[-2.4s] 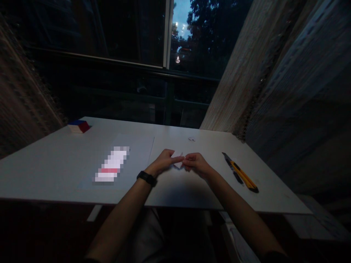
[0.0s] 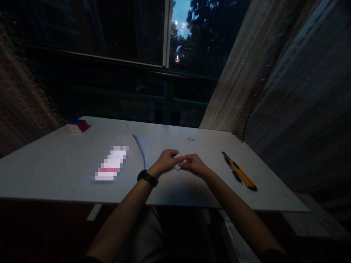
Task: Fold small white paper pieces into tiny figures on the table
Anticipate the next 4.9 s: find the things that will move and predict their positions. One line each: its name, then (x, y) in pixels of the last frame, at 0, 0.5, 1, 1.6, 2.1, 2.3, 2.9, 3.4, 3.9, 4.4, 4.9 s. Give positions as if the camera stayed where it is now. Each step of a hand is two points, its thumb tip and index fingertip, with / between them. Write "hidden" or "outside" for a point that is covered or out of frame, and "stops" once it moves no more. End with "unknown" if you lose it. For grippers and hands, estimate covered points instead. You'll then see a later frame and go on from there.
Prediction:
small folded white paper piece: (179, 164) (178, 163) (182, 158) (182, 157) (181, 157) (181, 157) (181, 159) (180, 159) (178, 155) (175, 157) (175, 154)
left hand: (185, 158)/(174, 161) (185, 159)/(183, 159) (186, 159)/(183, 156) (185, 158)/(183, 155) (187, 160)/(184, 157) (186, 159)/(183, 156) (184, 156)/(181, 156) (185, 157)/(183, 152) (179, 149)/(177, 147) (179, 150)/(176, 149) (177, 147)/(173, 146)
right hand: (179, 166)/(178, 164) (177, 168)/(177, 166) (177, 167)/(179, 156) (177, 166)/(180, 154) (176, 168)/(179, 155) (176, 167)/(179, 154) (178, 162)/(181, 155) (179, 163)/(181, 153) (180, 159)/(183, 148) (180, 165)/(182, 147) (182, 159)/(179, 153)

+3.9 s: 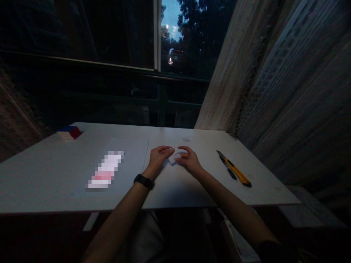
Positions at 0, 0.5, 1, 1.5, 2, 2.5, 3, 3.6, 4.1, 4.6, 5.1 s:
left hand: (175, 151)/(172, 149) (174, 152)/(171, 151) (172, 149)/(169, 148) (174, 150)/(171, 148) (176, 154)/(170, 152) (177, 153)/(172, 152) (177, 160)/(177, 148) (179, 159)/(178, 156) (178, 156)/(177, 156) (177, 156)/(173, 150) (179, 156)/(173, 150)
right hand: (176, 161)/(179, 149) (176, 167)/(177, 148) (178, 160)/(175, 155) (178, 158)/(174, 157) (178, 157)/(176, 156) (179, 156)/(177, 156) (180, 155)/(179, 154) (180, 154)/(179, 155) (178, 153)/(179, 154) stops

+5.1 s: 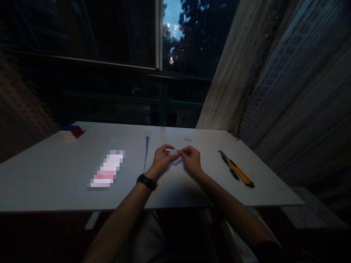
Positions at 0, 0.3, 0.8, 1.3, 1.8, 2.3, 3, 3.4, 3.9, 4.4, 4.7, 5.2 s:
left hand: (180, 156)/(174, 150) (181, 158)/(176, 150) (180, 162)/(177, 153) (180, 164)/(178, 153) (179, 160)/(176, 151) (180, 162)/(177, 152) (179, 161)/(176, 154) (179, 162)/(176, 154) (177, 155)/(172, 149) (179, 157)/(174, 154) (179, 155)/(176, 157) (177, 153)/(173, 156)
right hand: (179, 152)/(181, 153) (180, 152)/(182, 153) (178, 156)/(180, 152) (177, 160)/(180, 153) (178, 158)/(179, 151) (177, 159)/(181, 152) (180, 162)/(180, 153) (182, 162)/(183, 153) (179, 159)/(181, 152) (179, 158)/(180, 152) (179, 158)/(179, 153) (177, 155)/(180, 153)

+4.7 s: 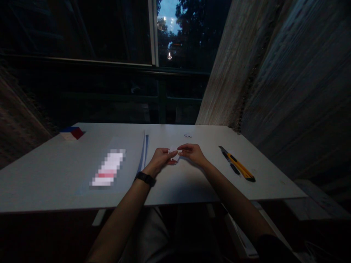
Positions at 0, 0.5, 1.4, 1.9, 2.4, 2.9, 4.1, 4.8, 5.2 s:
left hand: (178, 152)/(176, 154) (177, 150)/(173, 153) (177, 154)/(174, 151) (176, 155)/(174, 153) (176, 153)/(174, 150) (176, 153)/(175, 150) (175, 150)/(176, 150) (176, 149)/(174, 149) (175, 149)/(173, 145)
right hand: (179, 155)/(178, 150) (177, 152)/(180, 150) (178, 152)/(178, 152) (181, 153)/(177, 154) (180, 154)/(176, 152) (179, 151)/(178, 149) (181, 159)/(176, 158) stops

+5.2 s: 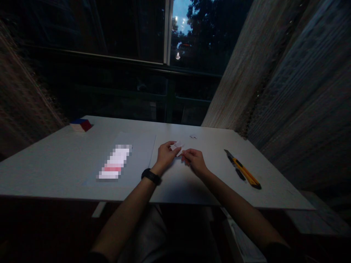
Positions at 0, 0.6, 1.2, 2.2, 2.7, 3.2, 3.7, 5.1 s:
small folded white paper piece: (177, 148) (177, 147) (180, 149) (185, 155) (182, 155) stops
left hand: (181, 149)/(179, 144) (181, 148)/(178, 145) (183, 148)/(178, 146) (185, 153)/(181, 150) (185, 155)/(182, 151) (182, 152)/(179, 147) (185, 154)/(181, 149) (183, 150)/(179, 149)
right hand: (183, 151)/(183, 157) (183, 151)/(184, 154) (183, 152)/(188, 153) (182, 158)/(187, 151) (181, 161)/(183, 152) (182, 158)/(184, 149) (185, 158)/(186, 149) (184, 154)/(185, 149)

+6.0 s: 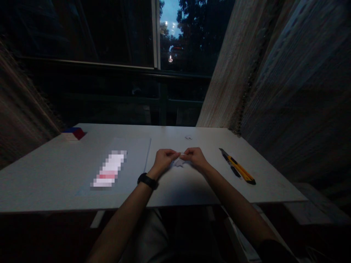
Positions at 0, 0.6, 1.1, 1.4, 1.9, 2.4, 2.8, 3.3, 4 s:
small folded white paper piece: (179, 160) (179, 153) (180, 150) (180, 150) (180, 153) stops
left hand: (180, 155)/(178, 157) (180, 154)/(179, 150) (179, 153)/(178, 149) (179, 155)/(178, 150) (180, 156)/(178, 152) (181, 157)/(178, 154) stops
right hand: (179, 158)/(183, 158) (182, 153)/(182, 151) (182, 154)/(182, 146) (182, 154)/(182, 151) (183, 157)/(183, 152) (183, 158)/(183, 153) stops

